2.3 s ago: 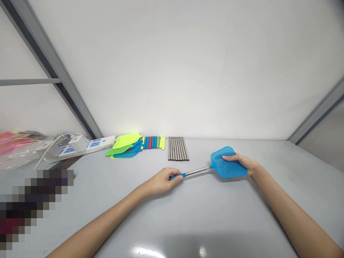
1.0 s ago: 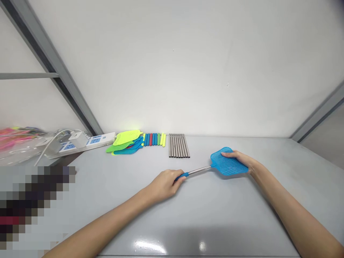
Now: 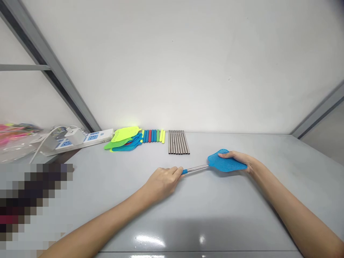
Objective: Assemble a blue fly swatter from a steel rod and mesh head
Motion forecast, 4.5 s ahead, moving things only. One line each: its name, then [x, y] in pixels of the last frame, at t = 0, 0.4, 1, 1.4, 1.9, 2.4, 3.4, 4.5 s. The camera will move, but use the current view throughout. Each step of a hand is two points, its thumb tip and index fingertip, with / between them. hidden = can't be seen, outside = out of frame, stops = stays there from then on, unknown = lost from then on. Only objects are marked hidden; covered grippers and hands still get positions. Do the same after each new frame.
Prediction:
blue fly swatter with steel rod: [210, 166] [210, 165] [210, 166] [207, 167] [208, 166] [199, 141] [216, 160] [228, 161]
left hand: [182, 176]/[180, 175] [183, 177]/[182, 177] [185, 175]/[180, 188] [181, 174]/[177, 177] [183, 175]/[178, 179] [182, 165]/[178, 174] [203, 179]/[196, 193] [197, 178]/[194, 182]
right hand: [218, 155]/[217, 158] [219, 155]/[217, 157] [220, 158]/[215, 156] [216, 160]/[213, 160] [216, 158]/[212, 159] [219, 150]/[211, 142] [213, 155]/[216, 170] [223, 152]/[224, 168]

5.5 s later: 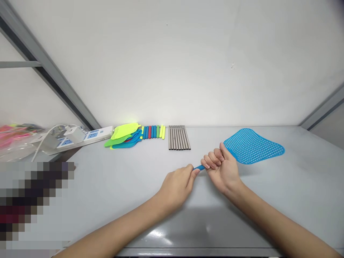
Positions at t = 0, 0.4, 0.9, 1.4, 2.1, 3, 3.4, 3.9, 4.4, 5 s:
blue fly swatter with steel rod: [226, 152] [221, 149] [220, 146] [232, 142] [232, 142] [199, 146] [190, 147] [193, 145] [187, 158] [186, 165]
left hand: [199, 171]/[193, 182] [204, 176]/[203, 199] [202, 173]/[204, 191] [196, 167]/[193, 182] [199, 172]/[197, 183] [203, 181]/[205, 183] [200, 169]/[205, 185] [195, 165]/[200, 169] [189, 160]/[193, 171] [191, 162]/[187, 176]
right hand: [221, 143]/[224, 161] [217, 144]/[223, 164] [216, 142]/[223, 160] [228, 135]/[233, 151] [227, 135]/[233, 151] [196, 156]/[189, 161] [196, 158]/[192, 167] [203, 152]/[195, 148] [195, 163]/[192, 165] [192, 170]/[198, 173]

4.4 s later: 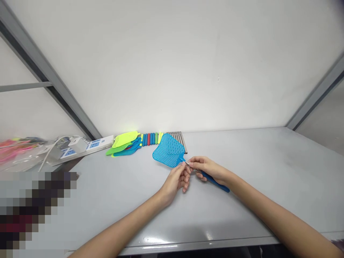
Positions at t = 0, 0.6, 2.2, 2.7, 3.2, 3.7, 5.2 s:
blue fly swatter with steel rod: [183, 161] [183, 167] [183, 171] [180, 169] stops
left hand: [185, 162]/[189, 172] [187, 164]/[184, 177] unknown
right hand: [190, 164]/[188, 167] [187, 170]/[193, 174] [191, 175]/[202, 177] [188, 172]/[190, 180] [190, 173]/[194, 178] [189, 170]/[186, 179] [190, 173]/[194, 185]

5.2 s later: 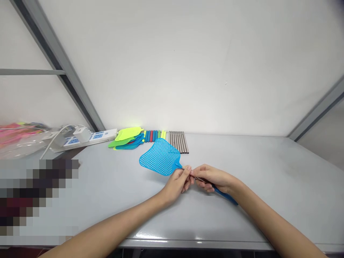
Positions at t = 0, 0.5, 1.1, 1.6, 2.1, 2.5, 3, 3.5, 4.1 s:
blue fly swatter with steel rod: [180, 166] [180, 166] [179, 163] [179, 162] [179, 163] [179, 164] [180, 164] [178, 163] [172, 162]
left hand: [190, 165]/[192, 184] [188, 164]/[189, 183] [186, 162]/[187, 180] [187, 161]/[187, 179] [187, 162]/[189, 178] stops

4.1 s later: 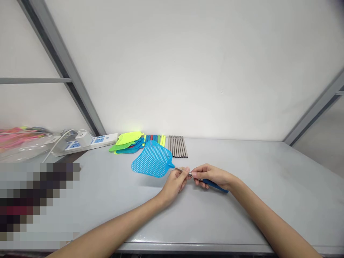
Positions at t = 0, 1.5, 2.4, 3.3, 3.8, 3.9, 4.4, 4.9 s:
blue fly swatter with steel rod: [172, 166] [173, 174] [174, 175] [168, 173] [170, 175] [170, 176] [172, 178] [173, 179]
left hand: [188, 167]/[188, 180] [192, 169]/[182, 186] [191, 168]/[183, 183] [193, 170]/[189, 189] [193, 170]/[193, 192] [193, 170]/[194, 191] [193, 167]/[195, 191] [192, 166]/[192, 190]
right hand: [194, 175]/[192, 182] [195, 177]/[197, 191] [201, 175]/[205, 188] [195, 178]/[196, 190] [194, 180]/[197, 192] [194, 180]/[197, 192] [195, 180]/[202, 188] [195, 178]/[206, 188]

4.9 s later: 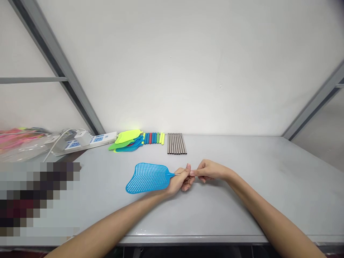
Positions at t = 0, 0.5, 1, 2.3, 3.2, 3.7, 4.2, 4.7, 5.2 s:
blue fly swatter with steel rod: [172, 175] [170, 174] [168, 172] [169, 169] [170, 171] [172, 171] [171, 170] [170, 170] [168, 169]
left hand: [190, 162]/[191, 185] [188, 161]/[191, 184] [191, 168]/[189, 183] [190, 168]/[192, 181] [194, 169]/[194, 183] [195, 172]/[195, 183] [195, 171]/[192, 183] [193, 172]/[189, 185] [188, 167]/[184, 179]
right hand: [193, 174]/[205, 183] [195, 169]/[203, 182] [193, 169]/[198, 183] [194, 170]/[195, 182] [197, 171]/[196, 183] [198, 174]/[196, 183] [197, 173]/[197, 184] [196, 176]/[203, 187] [193, 173]/[197, 182]

